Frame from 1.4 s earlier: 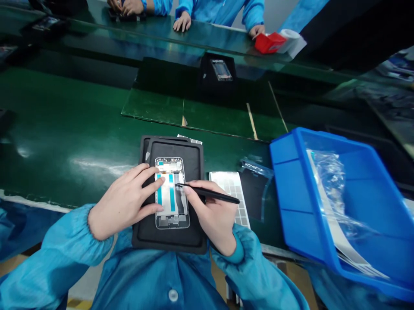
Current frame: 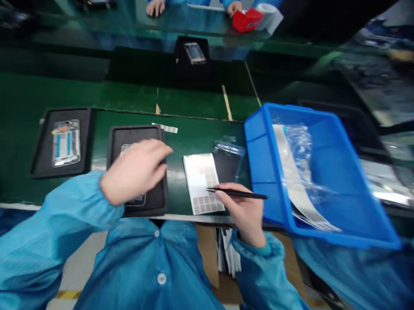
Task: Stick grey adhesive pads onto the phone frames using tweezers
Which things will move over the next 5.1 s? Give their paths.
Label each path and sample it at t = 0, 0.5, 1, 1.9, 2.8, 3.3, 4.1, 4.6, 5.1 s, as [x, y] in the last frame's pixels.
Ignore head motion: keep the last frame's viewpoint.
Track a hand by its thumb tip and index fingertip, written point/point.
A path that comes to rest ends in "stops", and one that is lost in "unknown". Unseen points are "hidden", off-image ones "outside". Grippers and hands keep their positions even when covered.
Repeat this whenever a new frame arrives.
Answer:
black tweezers: [237, 193] [223, 202] [222, 202] [222, 201] [244, 211] [226, 213] [192, 201] [188, 195] [157, 159]
grey adhesive pad: hidden hidden hidden hidden [204, 204] [185, 210] [156, 201] [154, 194] [132, 162]
left hand: [165, 161]/[171, 151] [192, 194]/[200, 184] [194, 196]/[201, 183] [192, 191]/[197, 183] [190, 186]/[201, 179] [185, 204]/[185, 209] [154, 195]/[154, 199] [131, 189]/[136, 179] [133, 199]/[131, 196]
right hand: [216, 191]/[218, 188] [206, 201]/[207, 200] [204, 202]/[206, 199] [203, 200]/[205, 198] [220, 205]/[223, 203] [196, 211]/[200, 207] [168, 201]/[174, 197] [165, 192]/[169, 190] [139, 159]/[144, 159]

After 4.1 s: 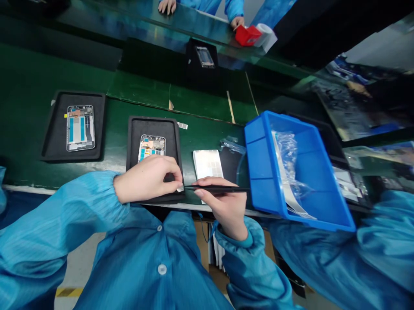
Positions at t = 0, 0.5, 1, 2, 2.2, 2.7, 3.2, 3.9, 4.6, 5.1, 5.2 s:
black tweezers: [217, 188] [212, 183] [180, 149] [174, 146] [174, 147] [174, 147] [183, 148] [187, 163] [198, 173] [205, 184] [212, 194]
black tray with phone frame: [153, 153] [153, 153] [153, 153] [153, 153] [153, 153] [153, 153] [153, 153] [153, 153] [155, 159] [79, 110] [74, 111]
grey adhesive pad: [180, 188] [176, 182] [153, 151] [150, 151] [150, 151] [150, 150] hidden hidden hidden hidden hidden
left hand: [178, 182]/[178, 186] [155, 177]/[157, 168] [150, 187]/[148, 184] [145, 163]/[143, 153] [145, 163]/[142, 153] [148, 164]/[149, 149] [150, 166]/[151, 153] [145, 171]/[152, 155] [134, 169]/[129, 149] [55, 116]/[40, 101] [46, 113]/[33, 100]
right hand: [193, 187]/[197, 184] [188, 180]/[192, 178] [161, 148]/[165, 149] [158, 147]/[159, 147] [158, 147]/[159, 147] [158, 147]/[159, 147] [164, 148]/[166, 146] [169, 161]/[170, 159] [183, 169]/[185, 167] [182, 181]/[187, 177] [191, 193]/[194, 190]

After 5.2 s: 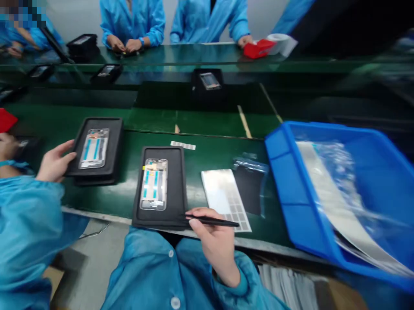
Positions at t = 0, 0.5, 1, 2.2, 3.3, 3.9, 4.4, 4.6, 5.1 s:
black tweezers: [210, 220] [263, 231] [258, 225] [246, 223] [276, 224] [262, 225] [232, 214] [214, 199] [175, 167]
grey adhesive pad: hidden hidden hidden hidden [235, 214] [218, 212] [197, 209] [184, 198] [155, 172]
left hand: [80, 150]/[75, 142] [201, 188]/[205, 180] [210, 212]/[226, 196] [209, 216]/[225, 198] [219, 208]/[229, 192] [217, 208]/[217, 211] [177, 202]/[181, 194] [156, 204]/[155, 199] [167, 208]/[163, 202]
right hand: [189, 218]/[191, 214] [242, 225]/[244, 221] [237, 221]/[238, 216] [230, 219]/[229, 217] [252, 216]/[253, 215] [233, 218]/[239, 213] [210, 209]/[213, 207] [195, 196]/[197, 194] [160, 167]/[164, 168]

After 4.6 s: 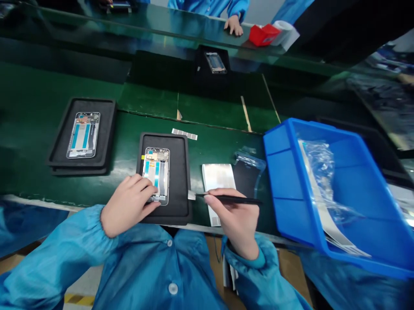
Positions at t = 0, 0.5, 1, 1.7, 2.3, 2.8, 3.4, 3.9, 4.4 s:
black tweezers: [228, 199] [184, 160] [178, 158] [177, 159] [177, 159] [183, 160] [190, 175] [206, 197] [226, 240]
black tray with phone frame: [162, 177] [162, 177] [162, 177] [162, 177] [162, 177] [162, 177] [162, 177] [160, 176] [90, 143]
grey adhesive pad: [191, 195] [157, 164] [153, 164] [154, 165] [154, 164] hidden hidden hidden hidden
left hand: [157, 200]/[156, 194] [169, 204]/[164, 198] [147, 177]/[147, 163] [145, 177]/[147, 165] [148, 178]/[150, 165] [152, 180]/[155, 165] [148, 187]/[155, 170] [138, 186]/[135, 168] [70, 149]/[65, 138]
right hand: [205, 194]/[208, 192] [165, 160]/[169, 160] [161, 159]/[164, 160] [160, 160]/[163, 161] [161, 161]/[163, 161] [166, 161]/[169, 160] [173, 173]/[175, 171] [186, 190]/[188, 187] [206, 237]/[210, 236]

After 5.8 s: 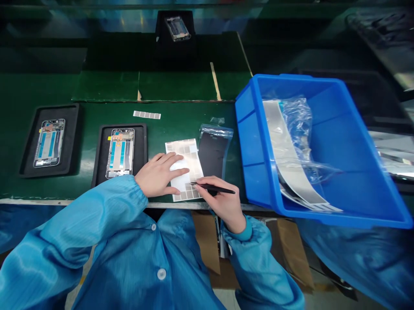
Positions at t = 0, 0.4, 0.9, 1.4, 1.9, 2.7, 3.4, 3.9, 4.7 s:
black tweezers: [213, 188] [213, 187] [226, 189] [167, 181] [138, 165] [129, 153] [135, 139] [134, 142] [135, 143]
grey adhesive pad: [189, 186] [189, 186] [191, 187] [137, 185] [113, 171] [111, 161] [122, 147] [121, 152] [122, 151]
left hand: [180, 192]/[188, 170] [180, 192]/[188, 169] [180, 192]/[188, 169] [132, 186]/[135, 175] [104, 166]/[106, 168] [99, 154]/[103, 154] [125, 181]/[123, 172] [112, 161]/[113, 151] [113, 161]/[113, 151]
right hand: [196, 186]/[197, 183] [196, 185]/[197, 184] [202, 185]/[205, 184] [145, 183]/[144, 181] [120, 167]/[119, 163] [113, 155]/[116, 153] [119, 142]/[125, 144] [119, 145]/[124, 146] [121, 146]/[125, 147]

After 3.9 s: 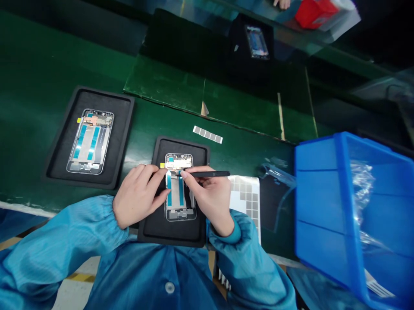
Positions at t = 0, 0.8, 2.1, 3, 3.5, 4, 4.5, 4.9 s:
black tweezers: [204, 174] [204, 175] [203, 176] [219, 212] [237, 230] [316, 266] [351, 223] [344, 216]
left hand: [167, 188]/[166, 172] [168, 188]/[166, 172] [167, 189]/[174, 173] [166, 192]/[172, 175] [169, 193]/[175, 174] [251, 195]/[255, 184] [282, 178]/[285, 175] [290, 182]/[280, 178]
right hand: [183, 171]/[184, 172] [183, 172]/[184, 172] [182, 174]/[184, 173] [196, 205]/[198, 202] [211, 224]/[211, 219] [291, 247]/[294, 244] [339, 212]/[336, 205] [327, 203]/[326, 197]

